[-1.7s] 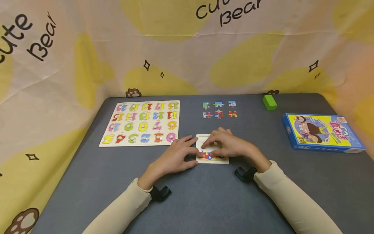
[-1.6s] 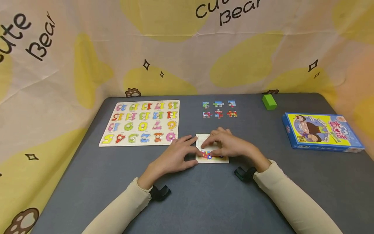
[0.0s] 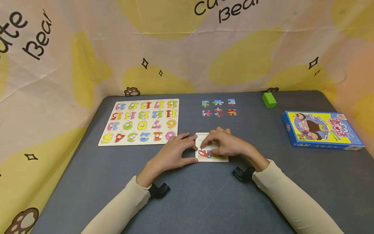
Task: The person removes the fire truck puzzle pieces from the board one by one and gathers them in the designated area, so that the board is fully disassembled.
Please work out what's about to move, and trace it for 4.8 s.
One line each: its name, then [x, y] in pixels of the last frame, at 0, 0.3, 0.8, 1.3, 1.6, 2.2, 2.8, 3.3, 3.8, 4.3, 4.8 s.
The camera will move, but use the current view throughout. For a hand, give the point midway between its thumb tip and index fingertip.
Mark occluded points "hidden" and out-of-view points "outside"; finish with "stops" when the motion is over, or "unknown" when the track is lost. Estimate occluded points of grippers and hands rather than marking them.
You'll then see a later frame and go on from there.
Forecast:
red and white striped corner puzzle piece: [202, 154] [202, 154] [202, 153] [203, 153] [204, 151] [210, 132] [209, 125] stops
right hand: [205, 152] [205, 152] [204, 153] [203, 156] [204, 153] [209, 134] [208, 126] [209, 127] [207, 126] [209, 127] [211, 141]

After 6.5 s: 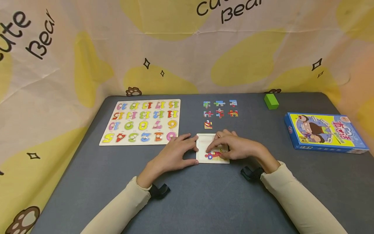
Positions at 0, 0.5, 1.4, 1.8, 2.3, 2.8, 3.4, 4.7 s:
red puzzle edge piece with wheel: [212, 155] [212, 156] [212, 156] [212, 156] [212, 155] [213, 152] [220, 139] [220, 125]
right hand: [212, 155] [212, 155] [211, 158] [210, 157] [209, 157] [210, 154] [217, 140] [218, 127]

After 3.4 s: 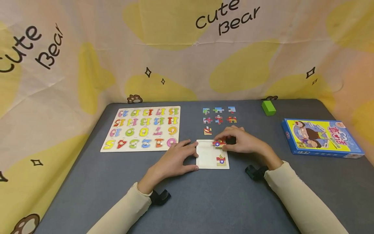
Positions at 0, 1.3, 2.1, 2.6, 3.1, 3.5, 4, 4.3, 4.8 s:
red puzzle edge piece with wheel: [219, 144] [219, 131] stops
right hand: [217, 145] [217, 132] [217, 131] [219, 132] [219, 145] [217, 153] [217, 160] stops

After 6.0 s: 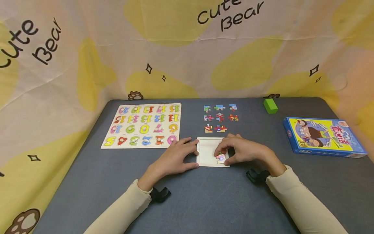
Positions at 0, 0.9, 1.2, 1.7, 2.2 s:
red puzzle corner piece with wheel: [221, 158] [230, 142] [234, 136] [235, 130] [234, 128]
right hand: [218, 161] [227, 144] [232, 137] [233, 132] [231, 130]

